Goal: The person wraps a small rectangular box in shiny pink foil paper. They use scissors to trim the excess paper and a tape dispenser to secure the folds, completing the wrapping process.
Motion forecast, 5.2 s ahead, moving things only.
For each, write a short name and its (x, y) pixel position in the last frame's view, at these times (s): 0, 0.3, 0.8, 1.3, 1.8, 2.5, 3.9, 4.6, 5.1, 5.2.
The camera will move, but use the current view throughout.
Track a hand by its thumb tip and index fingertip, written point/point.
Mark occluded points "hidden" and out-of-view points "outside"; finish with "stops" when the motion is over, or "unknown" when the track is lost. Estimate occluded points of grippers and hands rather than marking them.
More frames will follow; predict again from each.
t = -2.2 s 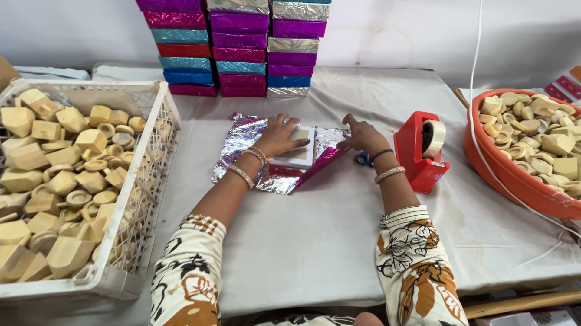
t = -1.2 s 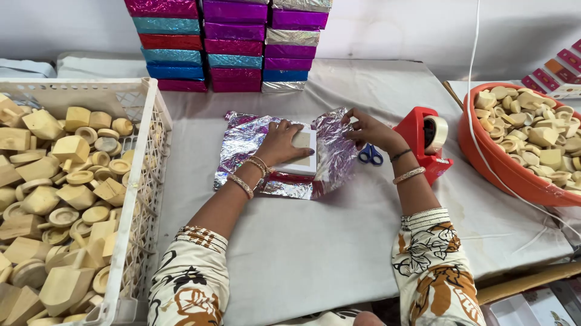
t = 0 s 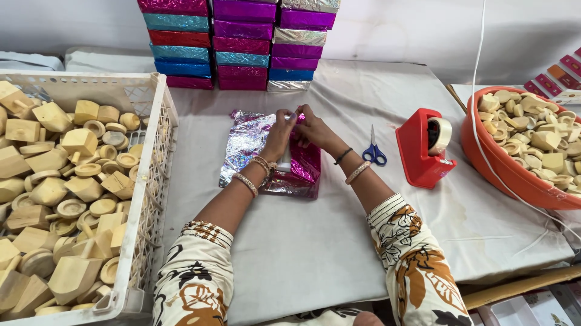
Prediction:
shiny pink and silver foil sheet: (274, 154) (274, 153) (276, 155) (277, 155) (282, 154) (284, 151) (285, 146) (283, 140) (284, 146) (284, 146)
small white rectangular box: (287, 156) (285, 156) (283, 156) (283, 152) (285, 149) (296, 146) stops
left hand: (293, 115)/(292, 115) (304, 147)/(298, 107) (295, 150)/(302, 122) (290, 160)/(296, 121) (292, 160)/(298, 123) (306, 154)/(291, 115) (311, 163)/(306, 122) (303, 134)/(297, 117) stops
right hand: (296, 126)/(297, 116) (304, 123)/(300, 118) (299, 130)/(298, 116) (298, 128)/(297, 116) (299, 181)/(302, 141) (319, 168)/(311, 147) (325, 176)/(314, 168) (320, 172)/(313, 167) (319, 166)/(310, 154) (319, 166)/(309, 154)

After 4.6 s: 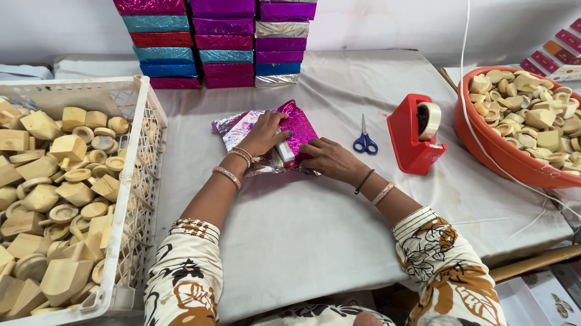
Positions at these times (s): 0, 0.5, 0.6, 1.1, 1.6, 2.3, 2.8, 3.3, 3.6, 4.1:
left hand: (291, 134)/(284, 117) (292, 134)/(285, 115) (289, 132)/(283, 113) (282, 127)/(292, 120) (299, 150)/(288, 121) stops
right hand: (308, 171)/(301, 166) (307, 165)/(297, 154) (307, 165)/(296, 154) (307, 166)/(296, 155) (306, 166)/(297, 156) (311, 170)/(299, 163) (379, 136)/(375, 127) (434, 133)/(437, 138) (440, 132)/(439, 133) (442, 140)/(450, 139)

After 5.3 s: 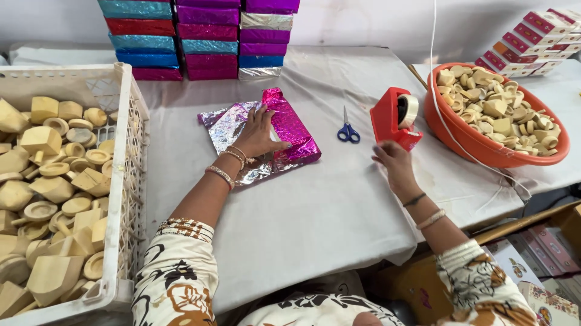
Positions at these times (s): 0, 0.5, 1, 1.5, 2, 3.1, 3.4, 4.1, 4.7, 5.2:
right hand: (378, 147)/(378, 145) (285, 128)/(285, 126) (278, 131)/(282, 113) (277, 123)/(284, 113) (303, 93)/(301, 96) (418, 124)/(422, 131) (424, 120)/(426, 124) (420, 136)/(422, 138) (376, 140)/(376, 140) (279, 115)/(280, 115)

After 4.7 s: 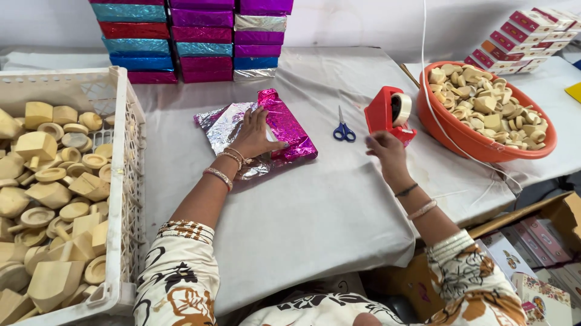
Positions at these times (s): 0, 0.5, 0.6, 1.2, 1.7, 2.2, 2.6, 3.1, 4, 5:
shiny pink and silver foil sheet: (259, 134) (254, 133) (256, 134) (256, 134) (254, 139) (261, 139) (257, 135) (265, 134) (282, 135) (277, 133)
left hand: (285, 148)/(265, 109) (284, 148)/(264, 108) (284, 148)/(263, 108) (284, 148)/(261, 109) (284, 147)/(261, 109) (283, 146)/(266, 106) (225, 121)/(196, 102) (236, 127)/(235, 100) (280, 120)/(260, 94) (278, 103)/(267, 91)
right hand: (369, 138)/(369, 139) (272, 117)/(274, 116) (270, 117)/(273, 118) (267, 116)/(274, 103) (274, 100)/(276, 97) (277, 136)/(263, 104) (278, 135)/(263, 105) (278, 138)/(264, 108) (283, 138)/(269, 97) (281, 120)/(289, 102)

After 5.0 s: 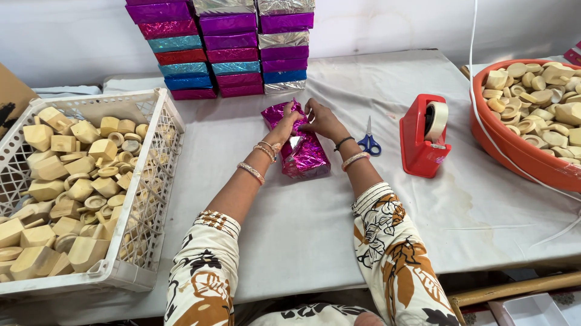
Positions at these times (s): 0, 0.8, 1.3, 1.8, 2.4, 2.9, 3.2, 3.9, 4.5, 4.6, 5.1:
left hand: (297, 113)/(292, 101) (290, 169)/(281, 143) (292, 187)/(301, 169) (301, 151)/(291, 123) (308, 154)/(294, 117) (307, 150)/(289, 114) (304, 147)/(285, 111) (305, 148)/(288, 113) stops
right hand: (299, 129)/(308, 111) (298, 129)/(291, 118) (297, 131)/(290, 121) (298, 132)/(292, 120) (301, 123)/(302, 110) (354, 99)/(358, 95) (439, 118)/(448, 121) (441, 120)/(442, 126) (437, 138)/(439, 141) (437, 140)/(440, 142) (439, 145)/(442, 147)

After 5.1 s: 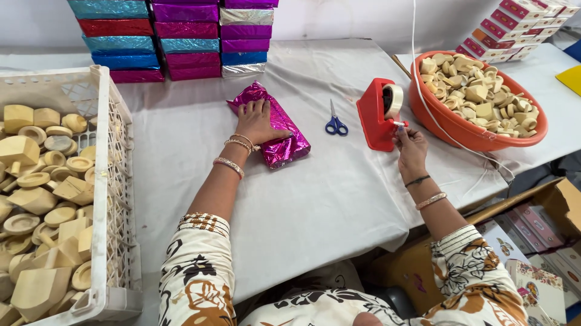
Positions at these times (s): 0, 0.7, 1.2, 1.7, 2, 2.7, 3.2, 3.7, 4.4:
right hand: (402, 127)/(404, 129) (294, 112)/(295, 114) (282, 118)/(287, 120) (286, 117)/(292, 110) (287, 115)/(296, 109) (406, 98)/(412, 99) (403, 113)/(407, 118) (409, 118)/(410, 119) (406, 127)/(404, 129)

